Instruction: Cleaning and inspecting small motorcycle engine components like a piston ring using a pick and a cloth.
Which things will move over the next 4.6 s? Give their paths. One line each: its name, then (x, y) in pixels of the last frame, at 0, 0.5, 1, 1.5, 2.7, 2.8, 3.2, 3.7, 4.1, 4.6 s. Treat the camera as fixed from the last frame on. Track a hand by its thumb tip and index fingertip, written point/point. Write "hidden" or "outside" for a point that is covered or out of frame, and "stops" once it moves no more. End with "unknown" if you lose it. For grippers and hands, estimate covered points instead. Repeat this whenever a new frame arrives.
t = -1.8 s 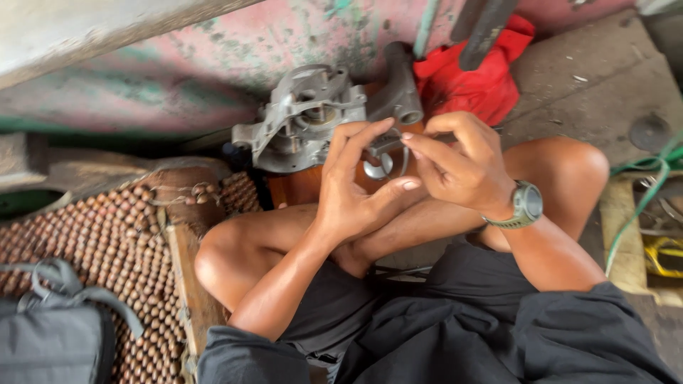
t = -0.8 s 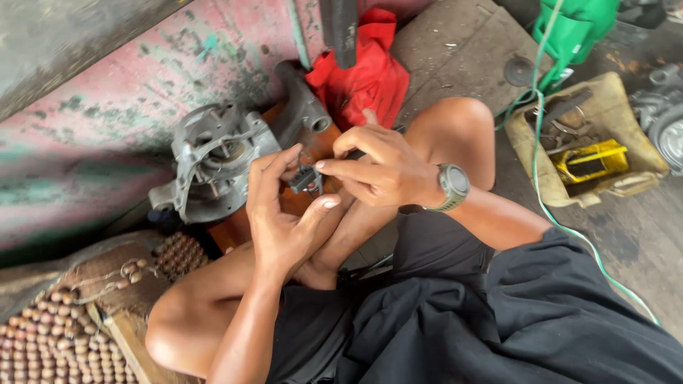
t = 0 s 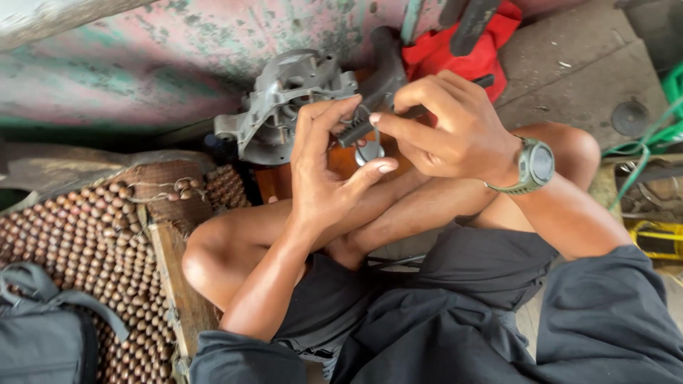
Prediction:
thin metal piston ring: (365, 133) (372, 136) (374, 137) (370, 136) (376, 136) (375, 136) (378, 137) stops
small black wire brush: (397, 114) (400, 121) (404, 116) (401, 125) (403, 125) (402, 126) (410, 120) (406, 128) (402, 133) (411, 123)
right hand: (399, 117)/(377, 117) (404, 122)/(387, 120) (415, 120)/(395, 115) (404, 129)/(384, 126) (407, 129)/(384, 125) (405, 133)/(381, 126) (411, 125)/(389, 118) (409, 130)/(386, 126) (399, 139)/(383, 132) (414, 126)/(391, 121)

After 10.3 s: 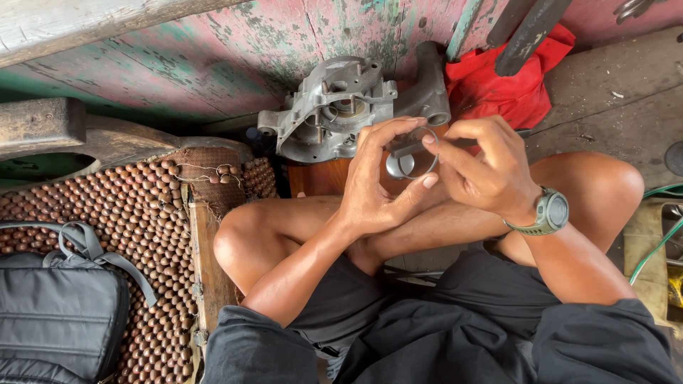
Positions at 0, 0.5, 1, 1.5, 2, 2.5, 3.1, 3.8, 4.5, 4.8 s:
thin metal piston ring: (417, 151) (418, 151) (422, 151) (418, 151) (418, 151) (418, 150) (417, 149) (417, 149) (385, 136) (385, 132)
small black wire brush: (446, 142) (450, 139) (452, 139) (447, 141) (451, 139) (447, 143) (449, 139) (449, 139) (462, 131) (459, 136)
left hand: (440, 175)/(418, 119) (439, 179)/(413, 118) (443, 180)/(417, 119) (438, 173)/(418, 120) (437, 172)/(415, 119) (438, 173)/(415, 117) (434, 171)/(413, 119) (438, 175)/(414, 119) (396, 160)/(372, 105) (392, 155)/(377, 103)
right hand: (446, 140)/(425, 140) (451, 137)/(430, 137) (451, 138)/(434, 137) (446, 141)/(426, 141) (447, 137)/(430, 137) (443, 142)/(427, 143) (446, 137)/(426, 137) (446, 138)/(428, 137) (478, 135)/(452, 116) (649, 118)/(631, 120)

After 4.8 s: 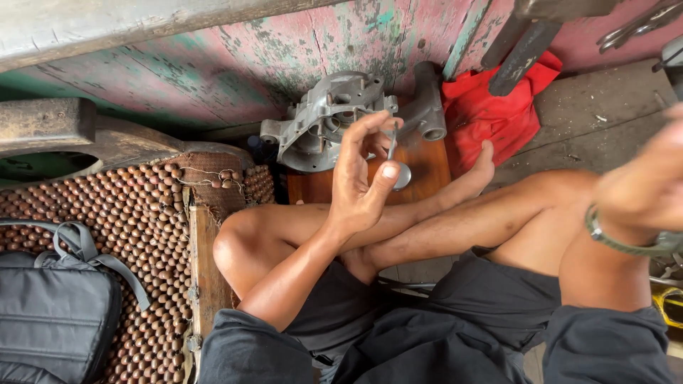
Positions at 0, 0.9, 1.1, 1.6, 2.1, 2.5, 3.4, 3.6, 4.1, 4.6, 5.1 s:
thin metal piston ring: (392, 142) (424, 166) (424, 166) (427, 166) (428, 166) (430, 167) (431, 165) (429, 165) (424, 162) (425, 161) (412, 150)
small black wire brush: (461, 149) (451, 164) (451, 164) (452, 161) (453, 161) (453, 160) (456, 159) (458, 159) (460, 157) (456, 154) (436, 146)
left hand: (398, 164)/(385, 115) (439, 190)/(428, 134) (439, 190)/(428, 134) (440, 191)/(429, 137) (441, 190)/(431, 139) (443, 191)/(432, 139) (444, 191)/(431, 137) (445, 189)/(429, 136) (442, 187)/(425, 136) (438, 189)/(420, 133) (430, 178)/(403, 124)
right hand: (638, 138)/(621, 139) (448, 165)/(435, 164) (447, 164)/(436, 166) (447, 162)/(436, 163) (450, 161)/(433, 159) (449, 162)/(435, 160) (451, 160)/(442, 160) (449, 161)/(443, 159) (451, 159)/(444, 157) (451, 160)/(445, 154) (440, 152)/(432, 142)

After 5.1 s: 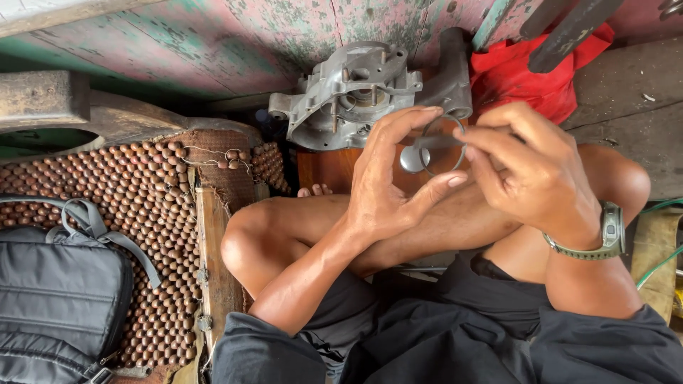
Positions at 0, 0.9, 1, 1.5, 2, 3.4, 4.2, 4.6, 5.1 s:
thin metal piston ring: (442, 145) (432, 141) (431, 138) (437, 137) (440, 138) (434, 147) (416, 134) (420, 134) (425, 138)
left hand: (460, 179)/(434, 113) (453, 177)/(417, 112) (453, 173)/(417, 110) (453, 169)/(420, 107) (455, 172)/(423, 108) (449, 177)/(410, 112) (425, 156)/(418, 105) (428, 160)/(421, 107) (427, 163)/(422, 112)
right hand: (472, 145)/(464, 133) (454, 140)/(453, 130) (453, 139)/(454, 128) (461, 145)/(461, 125) (466, 148)/(463, 129) (474, 146)/(476, 137) (469, 148)/(458, 136) (480, 146)/(471, 134) (474, 148)/(468, 138)

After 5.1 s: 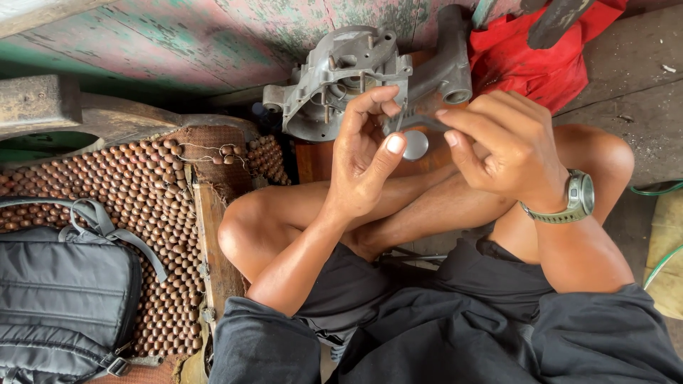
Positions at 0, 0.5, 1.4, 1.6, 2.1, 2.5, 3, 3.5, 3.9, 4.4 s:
small black wire brush: (440, 126) (443, 129) (445, 125) (443, 124) (450, 117) (449, 118) (445, 119) (449, 117) stops
left hand: (402, 142)/(394, 92) (404, 145)/(402, 97) (399, 137)/(409, 95) (396, 134)/(406, 94) (382, 117)/(413, 92) (375, 110)/(415, 99) (377, 112)/(414, 100) (380, 114)/(415, 99) (382, 112)/(413, 98) (380, 113)/(407, 96)
right hand: (452, 126)/(444, 116) (453, 127)/(448, 114) (453, 124)/(453, 115) (452, 123)/(452, 116) (458, 116)/(456, 107) (455, 118)/(455, 107) (452, 118)/(452, 111) (456, 115)/(456, 108) (458, 109)/(457, 101) (457, 110)/(457, 103)

